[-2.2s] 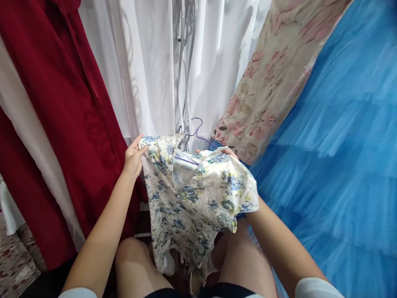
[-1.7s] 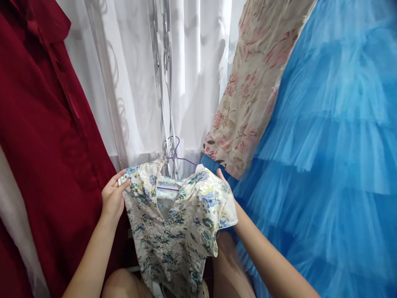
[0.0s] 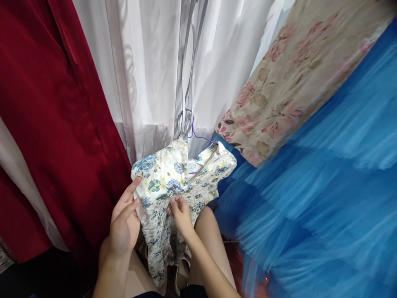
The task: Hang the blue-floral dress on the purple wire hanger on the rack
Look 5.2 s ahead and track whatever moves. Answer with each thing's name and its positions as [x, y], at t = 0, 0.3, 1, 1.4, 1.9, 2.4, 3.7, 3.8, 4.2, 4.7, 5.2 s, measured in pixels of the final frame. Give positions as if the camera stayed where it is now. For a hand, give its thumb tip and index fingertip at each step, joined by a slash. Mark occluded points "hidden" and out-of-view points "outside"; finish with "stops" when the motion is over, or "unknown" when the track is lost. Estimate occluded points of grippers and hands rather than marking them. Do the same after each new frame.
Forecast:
white dress with blue floral print: [172, 195] [174, 193] [183, 191] [186, 188] [184, 190] [184, 187] [196, 187] [199, 185] [198, 187] [199, 196] [213, 194]
left hand: [137, 195]/[138, 178] [136, 197]/[139, 180] [168, 219]/[166, 206] [182, 219]/[182, 212] [187, 224]/[189, 225] [185, 224]/[186, 226] [146, 172]/[148, 177] [160, 183]/[160, 185] [162, 198]/[164, 205] [162, 203]/[165, 201] [203, 213]/[207, 211]
right hand: [172, 198]/[172, 204] [176, 195]/[176, 201] [181, 219]/[182, 225] [182, 216]/[183, 225] [197, 191]/[201, 204] [197, 150]/[198, 156] [196, 201]/[197, 209] [199, 206]/[200, 214] [197, 211]/[198, 221] [192, 214]/[193, 219] [198, 218]/[189, 212]

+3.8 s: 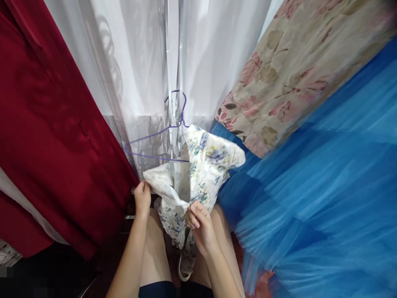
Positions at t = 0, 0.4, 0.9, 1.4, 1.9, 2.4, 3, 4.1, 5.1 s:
white dress with blue floral print: [194, 182] [192, 185] [191, 196] [206, 193] [199, 239] [208, 250] [166, 204] [163, 199] [199, 193]
left hand: [151, 181]/[152, 182] [151, 197]/[153, 206] [146, 206]/[147, 205] [190, 220]/[196, 216] [159, 221]/[163, 200] [164, 240]/[160, 246] [124, 160]/[131, 160] [144, 145]/[148, 144] [143, 147]/[142, 149]
right hand: [192, 206]/[193, 216] [189, 211]/[191, 222] [184, 215]/[185, 220] [189, 221]/[180, 214] [186, 238]/[186, 233] [222, 235]/[244, 244] [208, 173]/[215, 175] [199, 178]/[194, 175] unknown

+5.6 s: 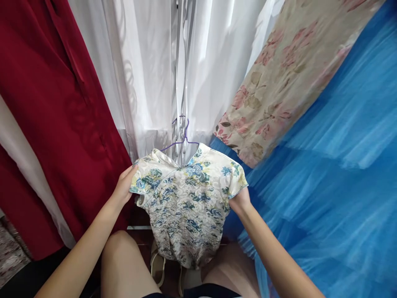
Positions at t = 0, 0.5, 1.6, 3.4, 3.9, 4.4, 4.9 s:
white dress with blue floral print: [188, 201] [189, 204] [172, 197] hidden hidden [168, 198] [170, 188]
purple wire hanger: [185, 144] [185, 144] [186, 141] hidden [177, 151] stops
left hand: [140, 167]/[143, 164] [141, 172]/[141, 166] [139, 150]/[138, 146] unknown
right hand: [237, 170]/[221, 166] [240, 180]/[245, 164] [208, 179]/[215, 149] unknown

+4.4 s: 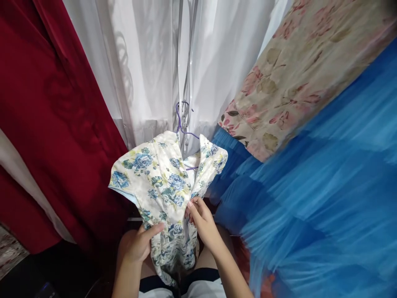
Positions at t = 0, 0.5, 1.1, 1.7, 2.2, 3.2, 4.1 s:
white dress with blue floral print: [169, 195] [170, 185] [177, 190] [176, 199] [170, 180] [188, 238] [182, 182]
right hand: [189, 204]/[188, 209] [182, 219]/[187, 228] [178, 166]/[183, 175] [180, 156]/[183, 163] [181, 178]/[185, 184] [198, 219]/[198, 224] [198, 141]/[203, 150]

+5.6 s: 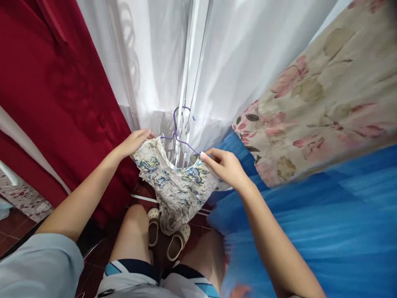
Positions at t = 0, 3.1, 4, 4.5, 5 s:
white dress with blue floral print: [178, 184] [166, 195] [162, 195] [160, 209] [182, 201]
left hand: [152, 134]/[154, 140] [135, 200]/[149, 195] [145, 229]/[144, 211] [132, 240]/[116, 227] [172, 233]/[178, 232]
right hand: [202, 157]/[207, 164] [169, 216]/[164, 229] [170, 220]/[169, 228] [172, 240]/[173, 248] [178, 214]/[179, 220]

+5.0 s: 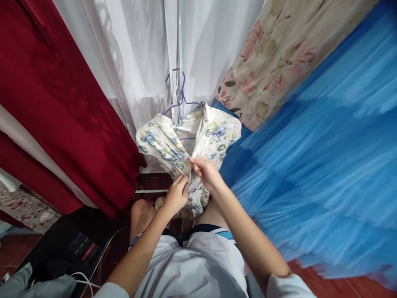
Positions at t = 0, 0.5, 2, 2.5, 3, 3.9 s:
white dress with blue floral print: [189, 153] [183, 159] [199, 169] [198, 192] [194, 190] [170, 165]
left hand: [186, 185]/[191, 182] [173, 170]/[172, 155] [199, 147]/[199, 153] [204, 162]/[210, 160] [164, 178]/[154, 183] [159, 121]/[165, 113]
right hand: [189, 158]/[190, 164] [182, 126]/[183, 130] unknown

